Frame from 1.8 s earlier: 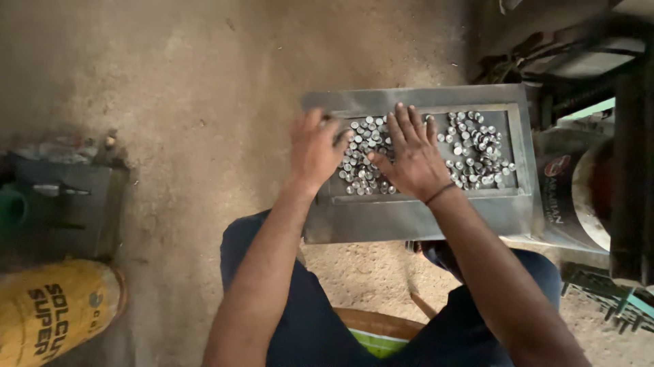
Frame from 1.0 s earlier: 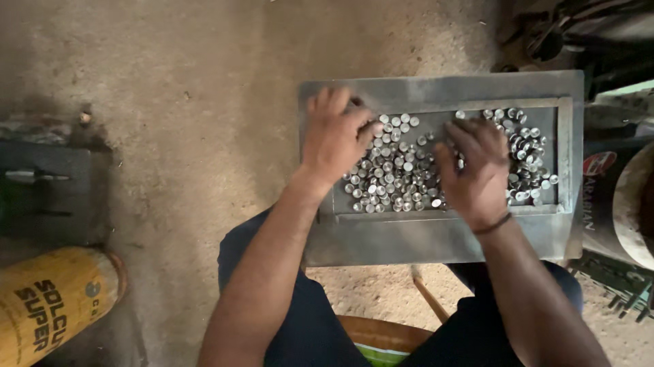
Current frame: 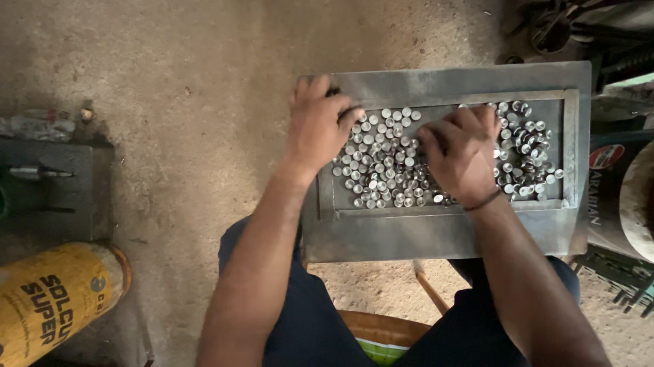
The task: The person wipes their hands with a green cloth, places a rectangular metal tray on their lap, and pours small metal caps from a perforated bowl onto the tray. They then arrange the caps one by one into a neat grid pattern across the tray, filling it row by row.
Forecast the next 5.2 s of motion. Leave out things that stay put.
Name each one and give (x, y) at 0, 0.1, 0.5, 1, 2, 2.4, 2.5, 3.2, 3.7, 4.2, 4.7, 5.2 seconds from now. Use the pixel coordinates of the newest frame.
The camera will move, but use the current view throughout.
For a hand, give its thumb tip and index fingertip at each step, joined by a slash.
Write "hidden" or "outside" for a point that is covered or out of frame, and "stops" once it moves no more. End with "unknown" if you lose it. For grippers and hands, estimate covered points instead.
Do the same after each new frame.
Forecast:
left hand: (365, 118)/(359, 109) (362, 126)/(359, 116) (368, 122)/(362, 114) (371, 123)/(360, 115) (372, 137)/(364, 129) (372, 134)/(363, 124) (372, 130)/(365, 121) (372, 123)/(358, 116) (357, 148)/(353, 135) (363, 150)/(359, 139) (371, 135)/(363, 122) (372, 131)/(365, 126)
right hand: (422, 133)/(427, 132) (423, 132)/(428, 131) (427, 128)/(434, 129) (408, 137)/(412, 134) (420, 145)/(425, 138) (411, 139)/(418, 134) (411, 137)/(416, 131) (405, 137)/(411, 137) (402, 137)/(401, 123) (407, 128)/(416, 130) (402, 140)/(409, 132) (398, 158)/(401, 152)

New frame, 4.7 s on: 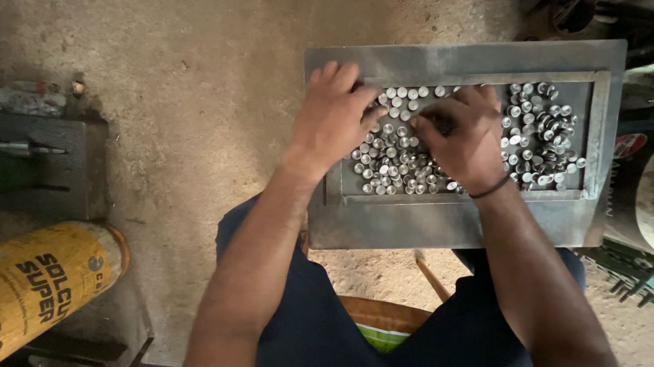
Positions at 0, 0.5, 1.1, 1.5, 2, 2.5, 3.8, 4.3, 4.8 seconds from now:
left hand: (382, 114)/(373, 100) (382, 110)/(376, 104) (375, 119)/(371, 108) (380, 115)/(367, 107) (383, 126)/(379, 114) (387, 127)/(379, 116) (348, 124)/(349, 108) (356, 117)/(351, 103) (357, 118)/(353, 103)
right hand: (415, 120)/(423, 112) (410, 140)/(413, 133) (414, 129)/(421, 122) (423, 120)/(426, 122) (415, 127)/(424, 123) (412, 139)/(414, 129) (398, 131)/(412, 131) (392, 143)/(397, 138) (386, 147)/(388, 136)

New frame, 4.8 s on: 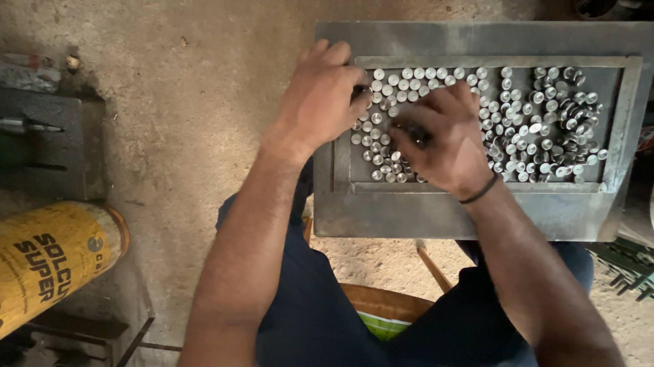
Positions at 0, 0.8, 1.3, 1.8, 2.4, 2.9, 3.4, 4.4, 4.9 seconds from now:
left hand: (368, 100)/(364, 84) (364, 96)/(361, 85) (365, 99)/(359, 89) (367, 114)/(369, 103) (362, 132)/(355, 114) (359, 127)/(354, 108) (360, 122)/(353, 112) (372, 138)/(364, 128) (370, 156)/(367, 146)
right hand: (398, 132)/(400, 121) (408, 116)/(413, 115) (391, 126)/(395, 120) (383, 125)/(386, 116) (400, 110)/(407, 112) (398, 138)/(404, 130) (406, 128)/(413, 124) (397, 161)/(400, 150) (406, 152)/(411, 142)

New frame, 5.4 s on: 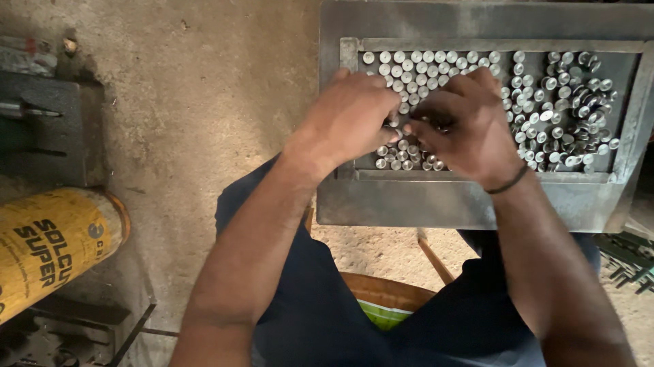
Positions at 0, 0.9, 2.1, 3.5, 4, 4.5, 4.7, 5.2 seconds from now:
left hand: (392, 142)/(386, 122) (397, 149)/(394, 137) (383, 129)/(380, 125) (390, 146)/(393, 145) (381, 144)/(385, 142) (363, 143)/(362, 147) (358, 137)/(357, 141) (367, 135)/(365, 141)
right hand: (410, 125)/(421, 118) (422, 140)/(421, 130) (421, 140)/(422, 132) (421, 155)/(424, 144) (419, 154)/(427, 142) (410, 150)/(418, 142) (410, 155)/(421, 143) (416, 167)/(415, 156)

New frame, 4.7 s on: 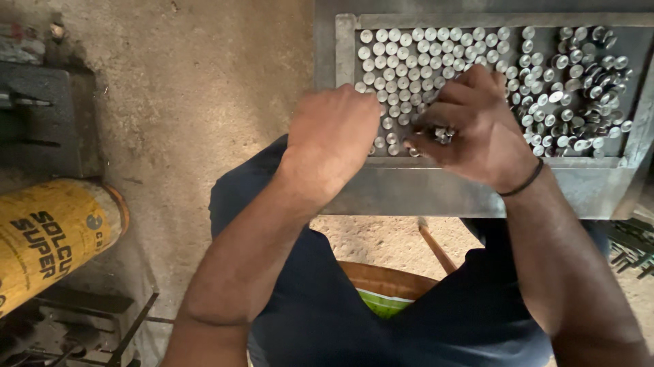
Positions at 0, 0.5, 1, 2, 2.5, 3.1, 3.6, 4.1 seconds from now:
left hand: (357, 119)/(357, 124) (367, 117)/(365, 124) (368, 129)/(367, 135) (363, 122)/(362, 118) (415, 122)/(413, 121) (439, 102)/(432, 93) (431, 114)/(425, 104) (444, 108)/(441, 99)
right hand: (413, 139)/(425, 125) (419, 151)/(419, 139) (423, 129)/(435, 122) (427, 129)/(431, 122) (410, 168)/(451, 104) (457, 136)/(537, 67) (440, 157)/(503, 84) (449, 148)/(509, 77)

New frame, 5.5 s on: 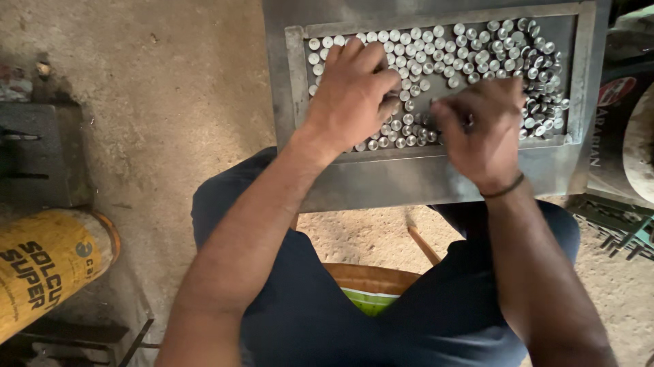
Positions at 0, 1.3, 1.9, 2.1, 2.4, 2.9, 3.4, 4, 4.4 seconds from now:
left hand: (398, 111)/(390, 95) (388, 126)/(386, 117) (392, 116)/(387, 102) (397, 113)/(386, 103) (393, 111)/(385, 99) (404, 124)/(396, 100) (400, 127)/(396, 102) (392, 114)/(381, 103) (397, 111)/(388, 104)
right hand: (436, 106)/(443, 107) (440, 98)/(443, 99) (427, 135)/(433, 124) (432, 118)/(439, 112) (433, 110)/(446, 107) (437, 125)/(442, 118) (431, 136)/(434, 127) (421, 128)/(429, 122) (427, 119)/(437, 115)

